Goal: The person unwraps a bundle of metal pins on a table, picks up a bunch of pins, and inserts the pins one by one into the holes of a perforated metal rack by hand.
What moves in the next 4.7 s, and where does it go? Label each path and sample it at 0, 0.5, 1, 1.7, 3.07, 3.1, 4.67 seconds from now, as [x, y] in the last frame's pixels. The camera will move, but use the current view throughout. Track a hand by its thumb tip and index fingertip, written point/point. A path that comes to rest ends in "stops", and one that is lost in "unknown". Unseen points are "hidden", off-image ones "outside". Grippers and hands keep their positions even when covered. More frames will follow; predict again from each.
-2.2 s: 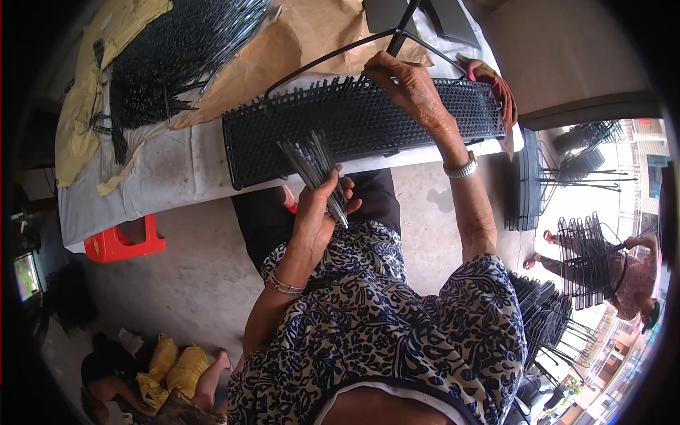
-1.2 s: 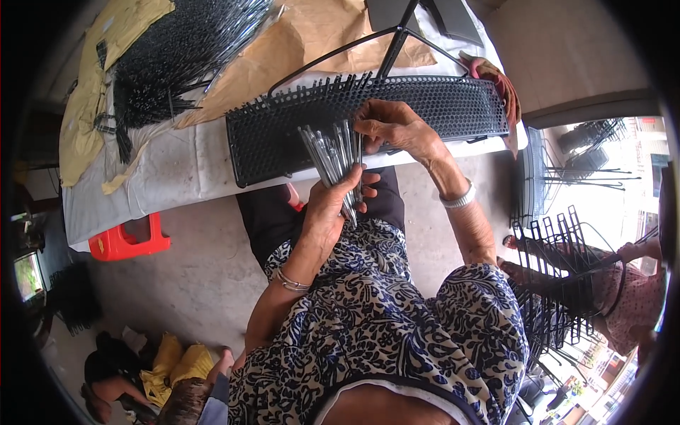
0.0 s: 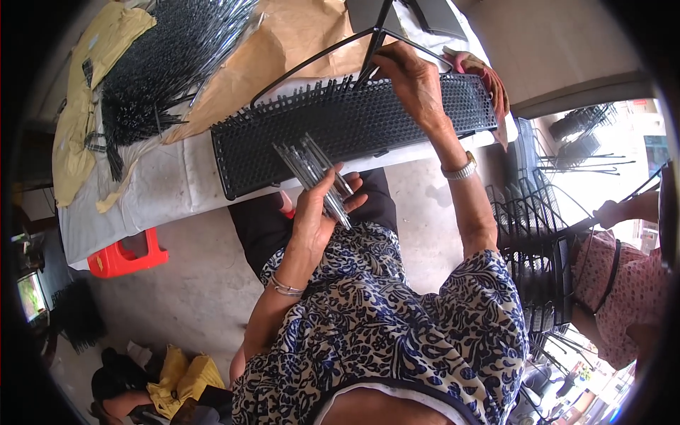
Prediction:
bunch of metal pins: [317, 177] [312, 176] [320, 173] [317, 173] [300, 169] [301, 170] [306, 178]
thin metal pin: hidden hidden [349, 155] [388, 74] hidden hidden hidden
thin metal pin: hidden hidden hidden hidden [313, 143] [312, 145] [373, 74]
right hand: [381, 60]/[377, 55] [368, 80]/[368, 70] [352, 118]/[351, 118] [401, 65]/[409, 60] [318, 126]/[318, 124] [316, 128]/[316, 129] [391, 65]/[392, 57]

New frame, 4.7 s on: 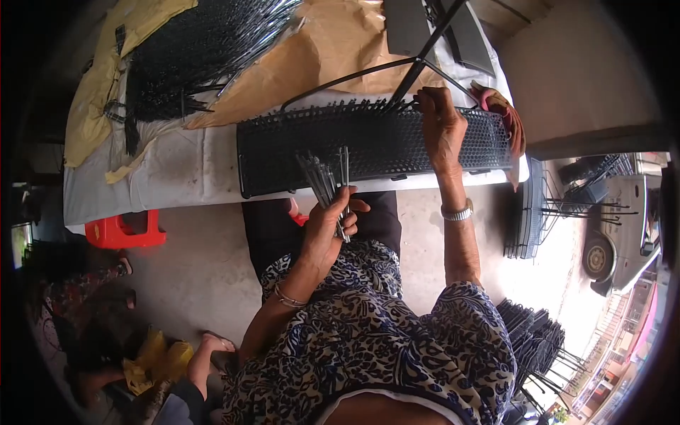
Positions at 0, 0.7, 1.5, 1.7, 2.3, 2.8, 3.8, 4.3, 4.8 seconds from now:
bunch of metal pins: [328, 189] [348, 175] [334, 190] [335, 187] [354, 194] [340, 189] [340, 191] [320, 182] [316, 178]
thin metal pin: hidden hidden [373, 186] [390, 172] [381, 199] [424, 146] [419, 111] hidden hidden
left hand: [344, 188]/[357, 191] [372, 181]/[380, 188] [356, 189]/[365, 190] [348, 185]/[359, 188] [377, 201]/[384, 205] [360, 185]/[372, 192] [356, 192]/[364, 195] [334, 181]/[345, 184] [329, 179]/[341, 183]
right hand: [428, 98]/[430, 91] [399, 147]/[398, 144] [385, 156]/[384, 157] [392, 193]/[392, 178] [392, 171]/[392, 177] [445, 134]/[443, 131] [433, 109]/[430, 97] [516, 139]/[517, 130] [502, 141]/[500, 140]

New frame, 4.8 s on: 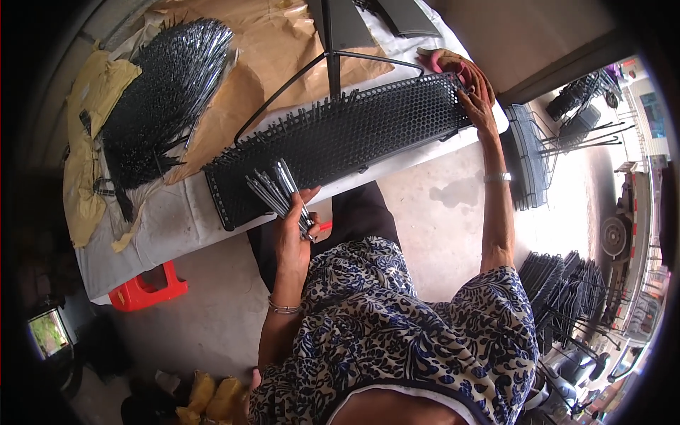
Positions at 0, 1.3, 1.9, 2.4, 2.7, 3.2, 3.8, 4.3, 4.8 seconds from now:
bunch of metal pins: [280, 195] [335, 182] [332, 173] [334, 170] [341, 170] [346, 171] stops
black perforated metal rack: [338, 140] [321, 144] stops
thin metal pin: hidden [361, 172] [361, 166] [364, 163] [366, 161] [369, 159] [357, 90] [350, 89] [344, 95]
left hand: [292, 192]/[306, 192] [360, 188]/[367, 186] [351, 173]/[360, 175] [348, 166]/[357, 169] [364, 171]/[368, 173] [368, 173]/[375, 174] [354, 169]/[368, 172] [361, 175]/[375, 175] [360, 172]/[372, 172]
right hand: [459, 90]/[459, 90] [363, 152]/[369, 162] [363, 132]/[369, 142] [362, 197]/[359, 179] [365, 139]/[369, 141] [366, 132]/[368, 139] [378, 77]/[375, 72] [367, 76]/[361, 68] [349, 92]/[342, 82]

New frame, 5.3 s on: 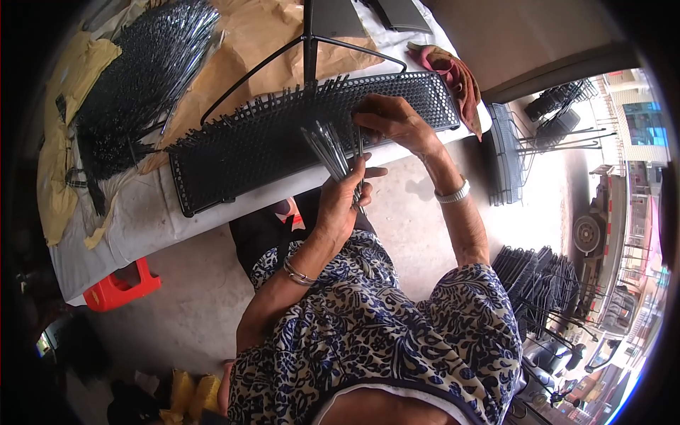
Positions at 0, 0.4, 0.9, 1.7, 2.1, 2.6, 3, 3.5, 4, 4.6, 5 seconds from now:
bunch of metal pins: [334, 159] [331, 156] [324, 159] [332, 163] [329, 159] [342, 159] [339, 148] [362, 150] [348, 160] stops
thin metal pin: [360, 147] [360, 145] [389, 95] [352, 80] hidden hidden hidden hidden hidden hidden hidden
thin metal pin: hidden hidden hidden hidden hidden [377, 154] [382, 148] [390, 159] [397, 92] [368, 69] [352, 79]
left hand: [360, 158]/[369, 156] [358, 157]/[366, 158] [347, 158]/[356, 162] [353, 159]/[365, 165] [352, 155]/[364, 162] [364, 156]/[375, 163] [357, 140]/[371, 148] [384, 163]/[393, 174] [365, 157]/[377, 170] [370, 164]/[380, 167] [366, 162]/[376, 164]
right hand: [359, 119]/[357, 120] [364, 114]/[363, 115] [400, 78]/[398, 77] [370, 66]/[368, 59] [367, 89]/[369, 81] [375, 115]/[373, 120] [387, 174]/[373, 162] [393, 112]/[388, 116] [409, 79]/[406, 77] [388, 58]/[385, 51] [367, 77]/[361, 65]

